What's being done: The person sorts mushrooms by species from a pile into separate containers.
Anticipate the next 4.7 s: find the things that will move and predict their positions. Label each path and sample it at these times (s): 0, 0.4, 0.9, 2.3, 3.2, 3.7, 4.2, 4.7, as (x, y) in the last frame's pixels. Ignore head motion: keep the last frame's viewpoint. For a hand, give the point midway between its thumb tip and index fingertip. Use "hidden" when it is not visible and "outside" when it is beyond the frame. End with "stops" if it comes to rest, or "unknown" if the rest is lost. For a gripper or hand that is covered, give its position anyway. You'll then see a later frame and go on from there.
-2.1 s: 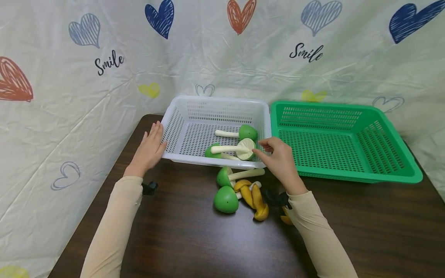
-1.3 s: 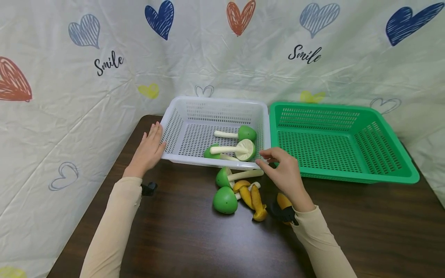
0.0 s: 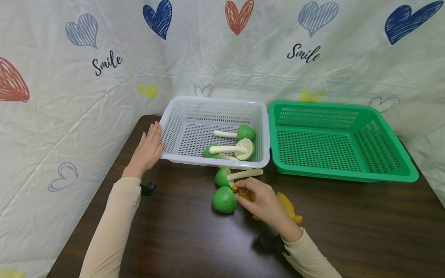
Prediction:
green-capped mushroom with white stem: (228, 199) (228, 199) (229, 198) (232, 187) (232, 186) (234, 184) (233, 181) (230, 176)
right hand: (240, 194) (238, 196) (235, 203) (241, 197) (240, 196) (243, 193) (242, 189) (239, 184)

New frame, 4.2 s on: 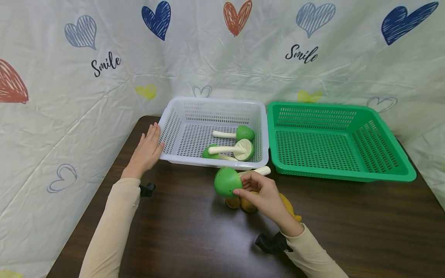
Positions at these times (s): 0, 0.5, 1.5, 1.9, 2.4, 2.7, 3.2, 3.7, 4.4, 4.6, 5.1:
green-capped mushroom with white stem: (232, 181) (229, 176) (226, 158) (225, 151) (224, 141) (226, 140) (228, 139) (230, 137) (201, 132) stops
right hand: (241, 189) (238, 184) (235, 166) (233, 157) (232, 144) (234, 142) (238, 139) (240, 134) (242, 144) (246, 148) (255, 163)

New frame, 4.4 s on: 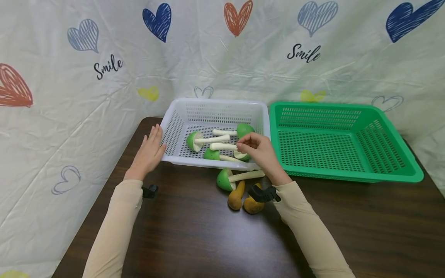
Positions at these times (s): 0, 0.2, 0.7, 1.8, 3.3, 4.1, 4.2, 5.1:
right hand: (243, 144) (247, 149) (256, 164) (268, 185) (265, 189) (265, 187) (265, 187) (260, 184)

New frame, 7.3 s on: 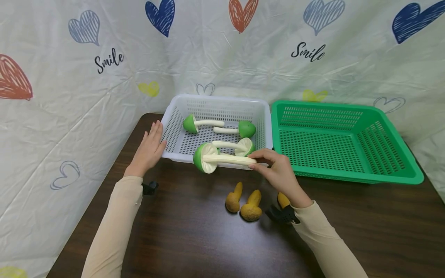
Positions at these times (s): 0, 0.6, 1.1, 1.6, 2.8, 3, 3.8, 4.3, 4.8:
green-capped mushroom with white stem: (218, 158) (214, 148) (207, 139) (204, 137) (205, 144) stops
right hand: (255, 163) (249, 151) (239, 141) (233, 137) (244, 137) (257, 139) (356, 151) (398, 159) (399, 161)

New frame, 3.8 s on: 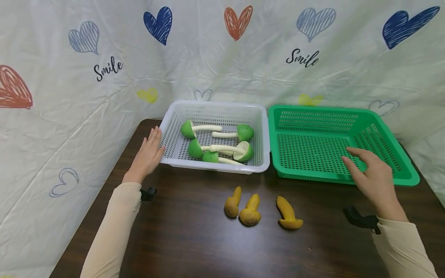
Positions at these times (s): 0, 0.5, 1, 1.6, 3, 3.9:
right hand: (352, 153) (393, 161) stops

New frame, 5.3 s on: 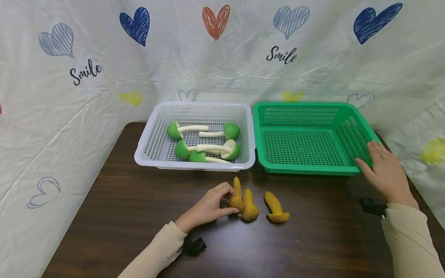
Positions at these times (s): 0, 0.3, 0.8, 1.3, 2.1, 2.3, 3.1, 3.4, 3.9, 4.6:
small yellow-brown mushroom: (236, 198) (245, 194) (255, 189) (265, 180) (272, 157) (275, 156) (279, 153) (278, 156) stops
left hand: (243, 206) (250, 203) (261, 194) (270, 186) (279, 157) (283, 154) (287, 149) (286, 149) (286, 150) (284, 162)

